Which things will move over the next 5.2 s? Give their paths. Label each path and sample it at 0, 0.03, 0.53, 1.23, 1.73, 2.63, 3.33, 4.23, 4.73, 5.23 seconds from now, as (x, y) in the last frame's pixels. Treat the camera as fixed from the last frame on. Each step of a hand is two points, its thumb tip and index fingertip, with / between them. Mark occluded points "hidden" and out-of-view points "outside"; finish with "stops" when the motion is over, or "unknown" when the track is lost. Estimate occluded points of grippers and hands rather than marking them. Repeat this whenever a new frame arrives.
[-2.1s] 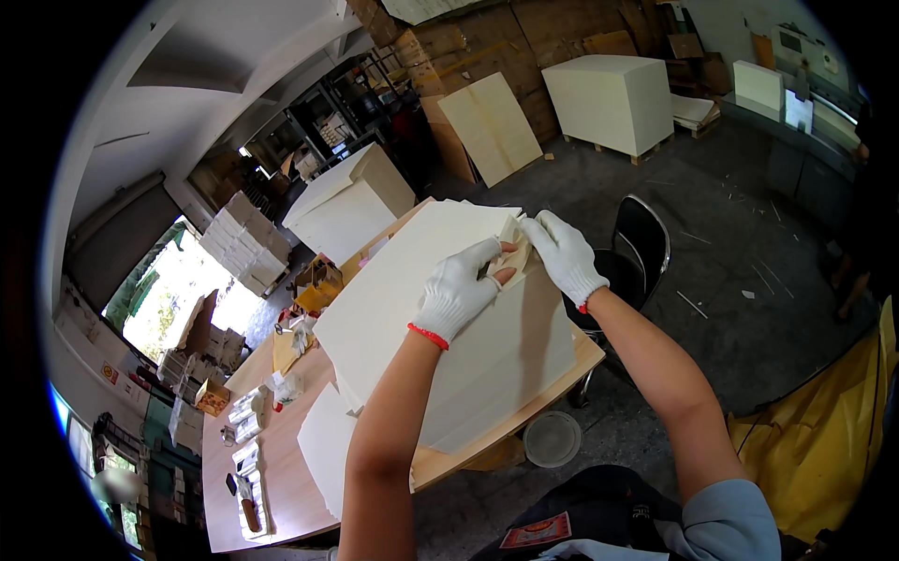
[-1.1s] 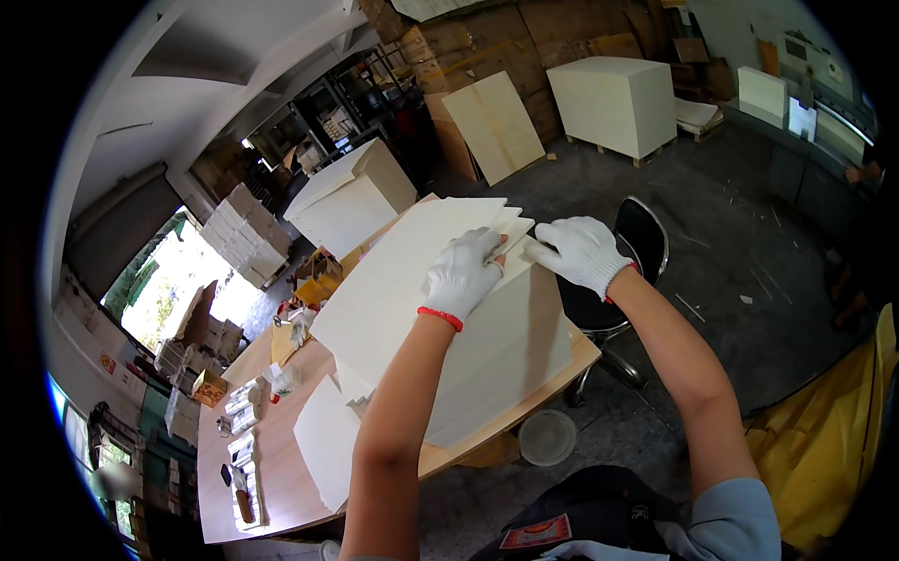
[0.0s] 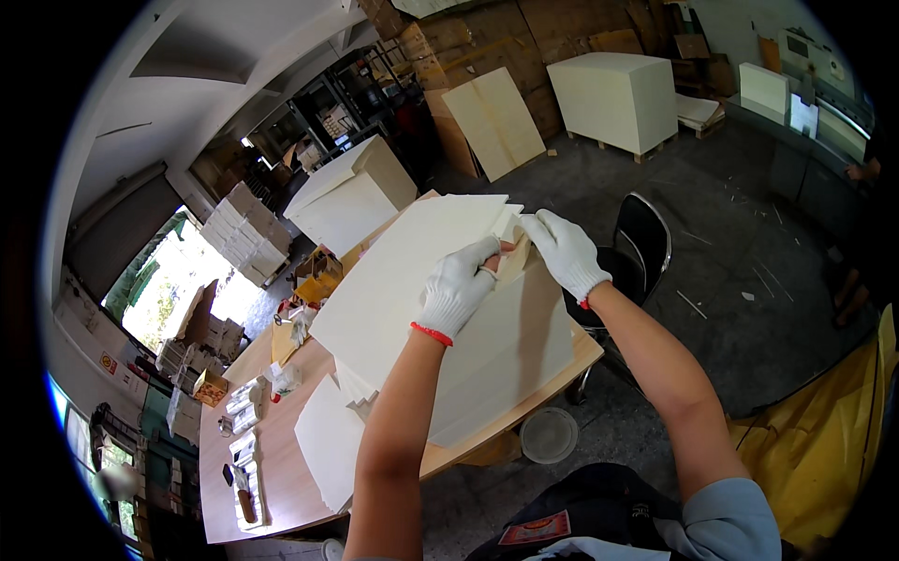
fanned bunch of white paper sheets: (402, 278) (403, 278) (402, 279) (404, 278) (405, 278) (407, 285) (336, 393) (331, 441) (325, 435) (325, 435)
left hand: (503, 263)/(503, 244) (506, 265)/(504, 245) (497, 260)/(503, 242) (500, 259)/(507, 246) (511, 267)/(514, 248) (411, 392)/(428, 379) (341, 471)/(343, 452) (355, 477)/(358, 475) (318, 489)/(311, 479) (469, 264)/(477, 249)
right hand: (529, 219)/(530, 226) (529, 218)/(529, 225) (528, 219)/(530, 229) (527, 219)/(532, 231) (531, 217)/(536, 230) (459, 275)/(466, 286) (392, 348)/(396, 350) (372, 444)/(381, 446) (473, 455)/(472, 459) (525, 249)/(558, 248)

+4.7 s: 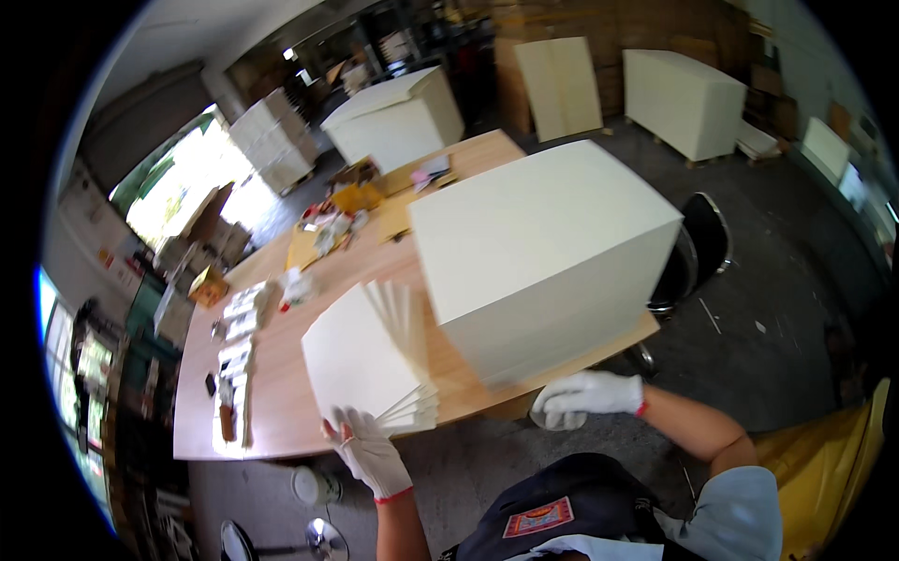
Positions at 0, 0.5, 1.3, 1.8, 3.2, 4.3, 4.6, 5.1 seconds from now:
fanned bunch of white paper sheets: (541, 224) (541, 224) (538, 201) (538, 201) (542, 200) (530, 202) stops
left hand: (344, 423)/(335, 409) (601, 199)/(608, 187) (627, 221)/(627, 194) (623, 212)/(633, 194) (629, 209)/(635, 195) (624, 211)/(632, 191) (627, 215)/(631, 195) (636, 217)/(632, 193)
right hand: (548, 403)/(539, 407) (655, 203)/(672, 215) (670, 171)/(656, 190) (666, 174)/(654, 188) (664, 176)/(655, 189) (653, 209)/(668, 214) (661, 177)/(655, 200) (669, 177)/(659, 199)

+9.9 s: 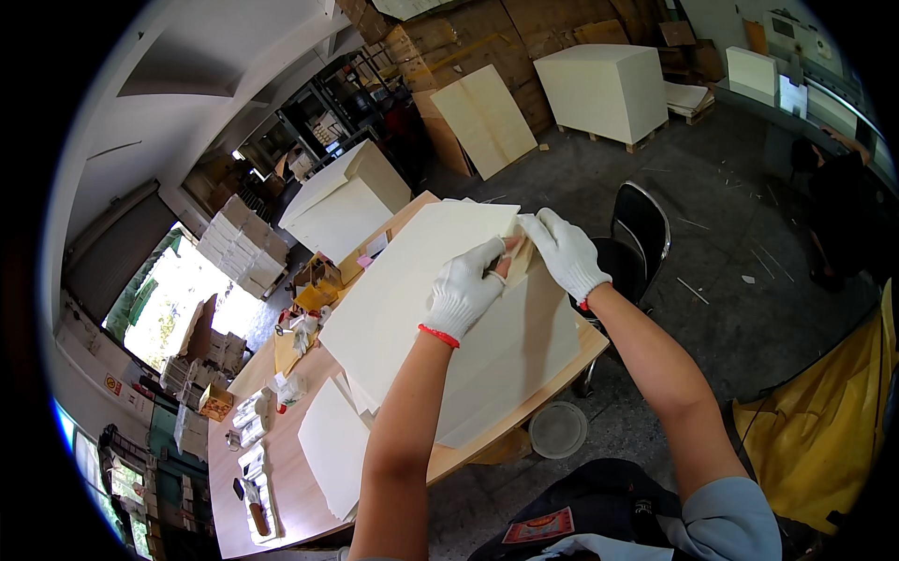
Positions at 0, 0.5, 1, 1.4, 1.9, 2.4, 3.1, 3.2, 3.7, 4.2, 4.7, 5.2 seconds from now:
fanned bunch of white paper sheets: (407, 285) (408, 285) (408, 285) (404, 283) (404, 283) (404, 284) (405, 283) (405, 283) (406, 282) (401, 295) (425, 314) (364, 393)
left hand: (506, 261)/(510, 245) (517, 274)/(513, 250) (505, 279)/(511, 261) (502, 261)/(504, 244) (508, 269)/(506, 252) (510, 273)/(511, 250) (513, 273)/(511, 254) (509, 267)/(511, 249) (517, 276)/(517, 255) (499, 293)/(500, 270) (390, 419)/(420, 399) (364, 481)/(364, 468)
right hand: (528, 220)/(536, 230) (528, 220)/(538, 230) (534, 253)/(556, 255) (521, 233)/(535, 236) (530, 219)/(535, 234) unknown

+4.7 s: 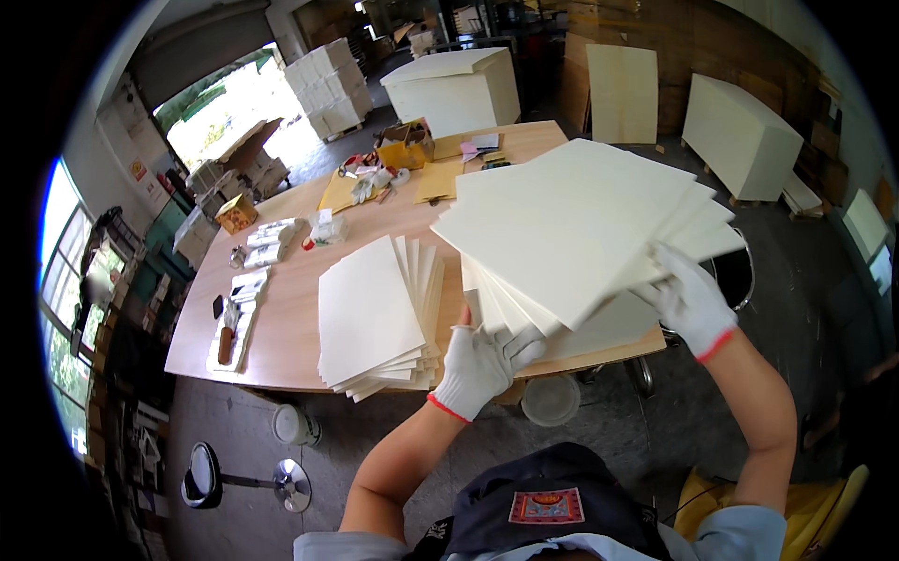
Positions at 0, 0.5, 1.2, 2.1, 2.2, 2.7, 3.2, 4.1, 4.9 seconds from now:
fanned bunch of white paper sheets: (576, 224) (482, 267) (359, 309) (381, 302) stops
left hand: (477, 307)/(515, 302) (413, 361)/(414, 346) (354, 361)/(349, 360) (598, 280)/(612, 258) (623, 254)/(636, 235) (651, 230)/(648, 219) (657, 240)/(663, 216) stops
right hand: (663, 249)/(647, 240) (622, 275)/(604, 264) (405, 331)/(408, 335) (717, 246)/(709, 256) (717, 239)/(713, 251) (678, 215)/(696, 222) (701, 204)/(688, 219) stops

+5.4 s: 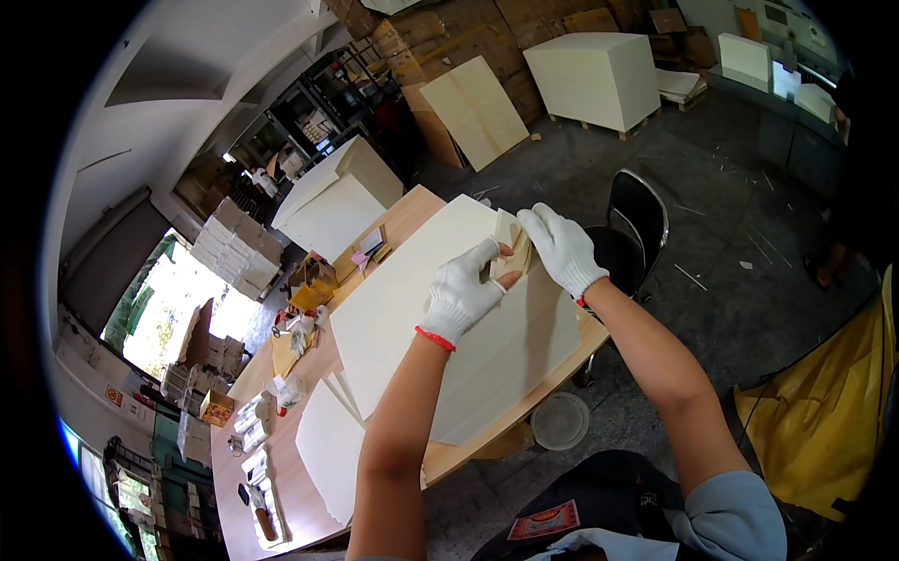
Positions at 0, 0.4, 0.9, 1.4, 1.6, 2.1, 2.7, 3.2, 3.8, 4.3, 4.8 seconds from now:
left hand: (505, 273)/(503, 253) (509, 271)/(505, 248) (497, 259)/(496, 219) (512, 270)/(502, 240) (504, 268)/(498, 236) (496, 260)/(508, 249) (504, 261)/(506, 239) (508, 268)/(511, 249) (515, 276)/(511, 249) (507, 276)/(513, 252) (502, 272)/(504, 248)
right hand: (525, 216)/(532, 224) (525, 215)/(533, 226) (526, 222)/(536, 229) (523, 214)/(532, 228) (523, 218)/(540, 231) (517, 218)/(529, 230) (527, 216)/(533, 229) (527, 217)/(533, 226) (529, 218)/(537, 228) (533, 255)/(557, 250) (523, 217)/(527, 231)

